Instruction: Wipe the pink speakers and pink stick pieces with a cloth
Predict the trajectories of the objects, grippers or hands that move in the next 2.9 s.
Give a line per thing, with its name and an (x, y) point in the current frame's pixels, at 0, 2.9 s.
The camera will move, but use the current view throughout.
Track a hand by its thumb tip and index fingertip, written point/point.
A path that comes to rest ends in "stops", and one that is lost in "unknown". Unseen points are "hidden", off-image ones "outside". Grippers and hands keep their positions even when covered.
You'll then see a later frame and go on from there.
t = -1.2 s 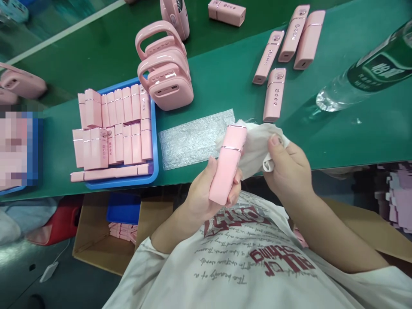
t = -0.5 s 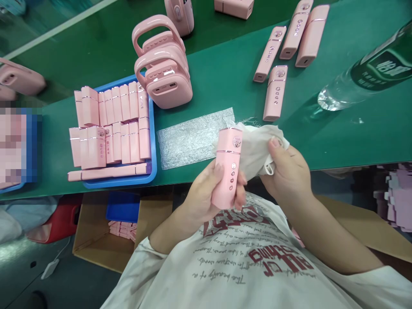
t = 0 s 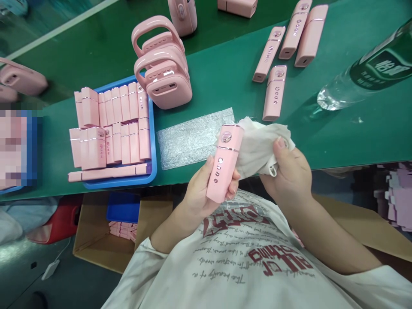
white cloth: (261, 148) (200, 171)
pink stick piece: (225, 163) (293, 87)
right hand: (276, 137)/(261, 134) (209, 175)/(189, 170)

